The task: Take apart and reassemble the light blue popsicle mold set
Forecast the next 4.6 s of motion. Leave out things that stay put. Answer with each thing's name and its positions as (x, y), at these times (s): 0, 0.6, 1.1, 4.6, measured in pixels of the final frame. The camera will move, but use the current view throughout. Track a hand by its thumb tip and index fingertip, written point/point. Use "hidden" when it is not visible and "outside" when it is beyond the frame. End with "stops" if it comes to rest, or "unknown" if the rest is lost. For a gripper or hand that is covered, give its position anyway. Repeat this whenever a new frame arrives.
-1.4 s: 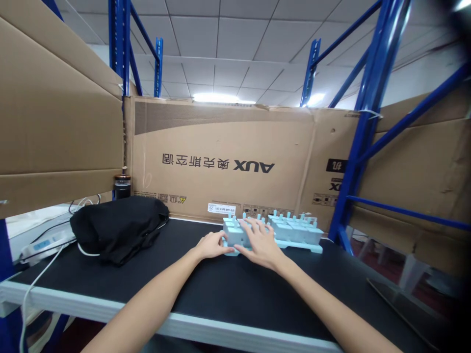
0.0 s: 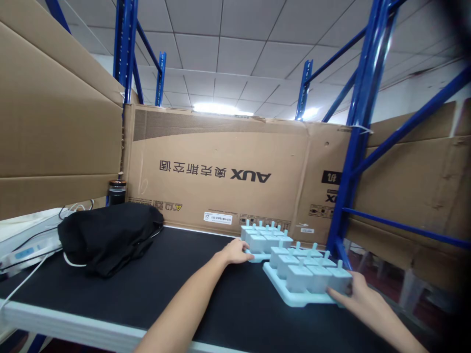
light blue popsicle mold tray: (266, 242) (283, 243) (279, 238) (279, 238)
light blue popsicle mold tray: (308, 277) (304, 270) (308, 272) (301, 266)
translucent popsicle cup: (339, 284) (331, 277) hidden hidden
translucent popsicle cup: (319, 283) (311, 273) hidden (312, 272)
translucent popsicle cup: (298, 282) (291, 271) hidden (294, 270)
light blue popsicle stick lid: (339, 270) (330, 262) hidden (212, 238)
light blue popsicle stick lid: (319, 270) (310, 261) hidden (312, 261)
light blue popsicle stick lid: (299, 270) (291, 259) hidden (294, 258)
left hand: (255, 258)/(250, 250) (267, 258)/(264, 252) (278, 287)/(276, 267) (184, 240)/(185, 240)
right hand: (327, 282)/(342, 272) (321, 274)/(337, 267) unknown

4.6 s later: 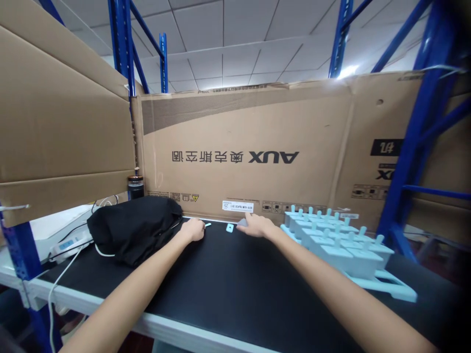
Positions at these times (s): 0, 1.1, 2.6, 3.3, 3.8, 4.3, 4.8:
translucent popsicle cup: (366, 268) (366, 268) (366, 268) (366, 268) (362, 267) (304, 222) (243, 216)
light blue popsicle stick lid: (366, 254) (366, 254) (366, 254) (366, 254) (363, 252) (300, 209) (233, 216)
left hand: (204, 231)/(205, 231) (198, 225)/(204, 219) (233, 235)/(233, 229) (236, 230)/(234, 225) (236, 231)/(233, 226) (202, 221)/(202, 219) (201, 230)/(199, 225)

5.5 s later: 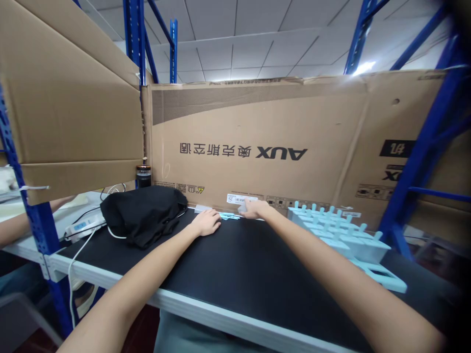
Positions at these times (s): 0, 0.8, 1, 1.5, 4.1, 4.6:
translucent popsicle cup: (253, 212) (259, 215) (261, 217) (265, 221) stops
left hand: (221, 224)/(221, 221) (228, 222)/(228, 216) (232, 220)/(230, 219) (231, 221)/(231, 218) unknown

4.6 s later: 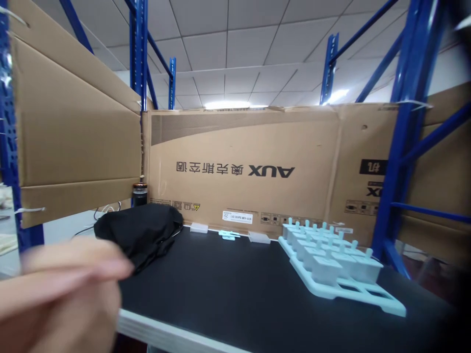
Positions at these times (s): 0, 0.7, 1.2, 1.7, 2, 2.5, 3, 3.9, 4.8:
translucent popsicle cup: (326, 275) (326, 275) (324, 270) (322, 269) (308, 253) (237, 233) (234, 229) (243, 232) (246, 238)
light blue popsicle stick lid: (327, 262) (327, 262) (323, 260) (321, 257) (306, 237) (231, 232) (229, 228) (232, 234) (234, 233)

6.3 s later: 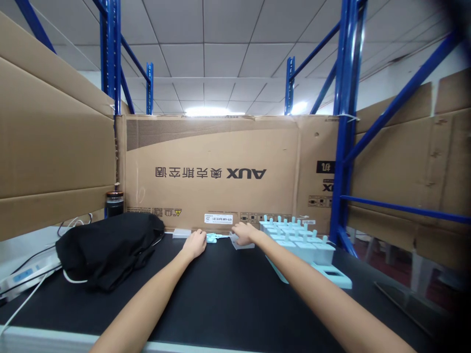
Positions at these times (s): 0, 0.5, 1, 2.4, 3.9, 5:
right hand: (239, 244)/(233, 236) (224, 245)/(221, 242) (220, 242)/(217, 241) (221, 236)/(217, 234) (250, 248)/(242, 239) (215, 241)/(211, 239)

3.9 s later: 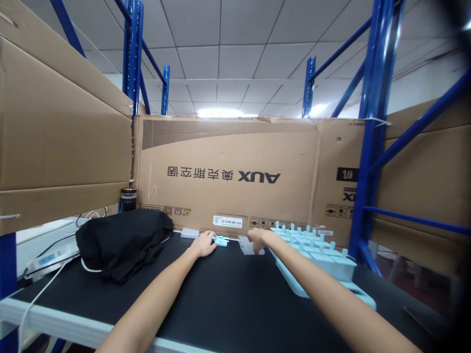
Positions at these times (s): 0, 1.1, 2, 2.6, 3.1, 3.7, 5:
right hand: (260, 254)/(251, 245) (224, 244)/(220, 241) (223, 240)/(220, 236) stops

